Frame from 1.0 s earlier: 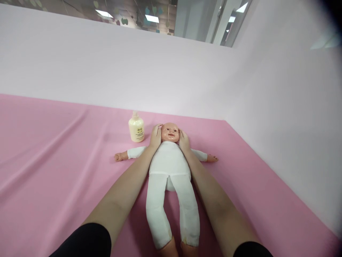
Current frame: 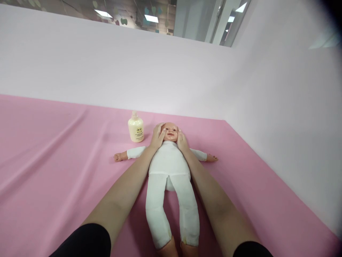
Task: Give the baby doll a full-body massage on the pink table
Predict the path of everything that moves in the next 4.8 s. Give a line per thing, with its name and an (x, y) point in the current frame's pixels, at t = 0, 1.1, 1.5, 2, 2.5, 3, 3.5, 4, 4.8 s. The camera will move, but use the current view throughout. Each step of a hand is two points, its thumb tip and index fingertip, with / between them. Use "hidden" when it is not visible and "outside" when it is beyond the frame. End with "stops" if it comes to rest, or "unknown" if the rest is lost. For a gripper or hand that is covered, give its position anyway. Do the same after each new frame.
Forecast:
left hand: (164, 129)/(165, 124) (171, 135)/(166, 123) (164, 129)/(166, 123) (162, 127)/(165, 123) (170, 135)/(165, 122) (173, 138)/(164, 122) (168, 132)/(165, 122) (161, 127)/(164, 123) (167, 132)/(163, 122)
right hand: (179, 130)/(175, 127) (171, 134)/(175, 126) (179, 130)/(174, 127) (179, 131)/(175, 128) (174, 132)/(175, 126) (170, 135)/(178, 127) (178, 130)/(176, 126) (179, 130)/(175, 127) (174, 132)/(175, 127)

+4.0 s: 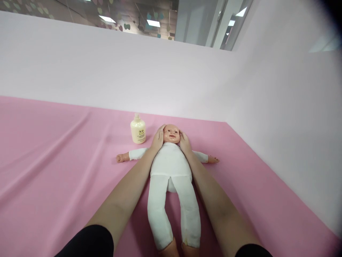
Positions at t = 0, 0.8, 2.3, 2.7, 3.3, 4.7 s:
left hand: (163, 129)/(166, 125) (169, 133)/(165, 124) (166, 131)/(164, 124) (166, 131)/(163, 124) (172, 142)/(163, 124) (166, 131)/(164, 124)
right hand: (180, 132)/(177, 129) (176, 133)/(176, 128) (174, 135)/(179, 130) (175, 134)/(180, 129) (173, 138)/(179, 128) (178, 142)/(178, 128)

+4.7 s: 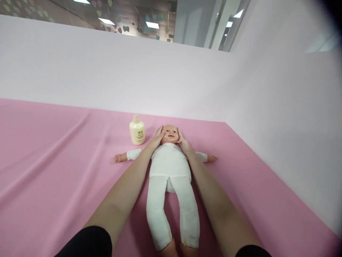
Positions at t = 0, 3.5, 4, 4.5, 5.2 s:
right hand: (177, 142)/(177, 128) (176, 144)/(177, 128) (174, 145)/(178, 128) (175, 142)/(177, 128) (175, 135)/(172, 126)

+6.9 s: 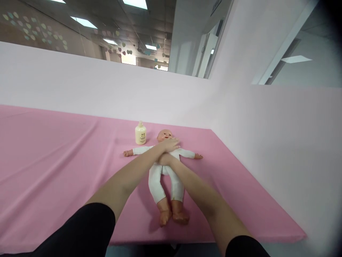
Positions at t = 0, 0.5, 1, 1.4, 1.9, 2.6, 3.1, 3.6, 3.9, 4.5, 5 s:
left hand: (178, 146)/(179, 141) (174, 153)/(177, 150) (170, 153)/(173, 147) (166, 155)/(166, 147) (169, 163)/(173, 158) (166, 158)/(170, 152) (163, 155)/(163, 147) (169, 156)/(171, 151) (166, 153)/(167, 147) (161, 149)/(158, 145) (155, 148)/(152, 146)

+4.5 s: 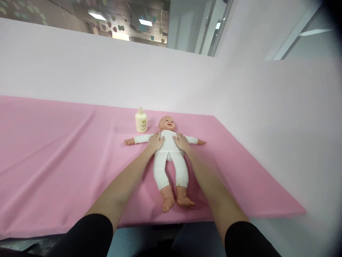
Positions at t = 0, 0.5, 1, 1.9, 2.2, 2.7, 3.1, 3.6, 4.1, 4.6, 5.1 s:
left hand: (163, 137)/(160, 132) (157, 136)/(154, 134) (152, 136)/(148, 134) (159, 138)/(160, 133) (161, 139)/(161, 133) (165, 141)/(163, 135) (182, 156)/(178, 144) (194, 180)/(192, 172) (197, 175)/(200, 179) (164, 139)/(167, 134) (159, 138)/(160, 134)
right hand: (174, 136)/(176, 133) (182, 137)/(185, 135) (186, 138)/(189, 136) (155, 177)/(147, 172) (158, 157)/(154, 149) (171, 136)/(171, 131) (176, 135)/(175, 131) (177, 135)/(177, 131) (177, 136)/(177, 132) (165, 144)/(167, 135) (149, 174)/(152, 151)

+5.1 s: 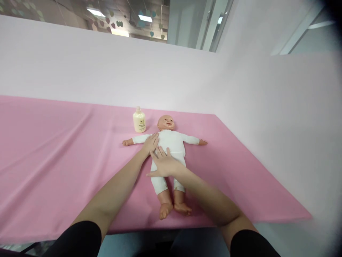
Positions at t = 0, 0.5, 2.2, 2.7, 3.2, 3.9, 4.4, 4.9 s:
left hand: (158, 138)/(159, 134) (158, 139)/(159, 134) (128, 131)/(123, 130) (139, 132)/(132, 128) (138, 131)/(130, 127) (156, 138)/(160, 131) (141, 131)/(137, 128) (147, 131)/(140, 123)
right hand: (147, 177)/(150, 153) (149, 174)/(140, 165) (201, 136)/(210, 135) (195, 135)/(200, 131) (197, 135)/(205, 130) (183, 141)/(176, 133) unknown

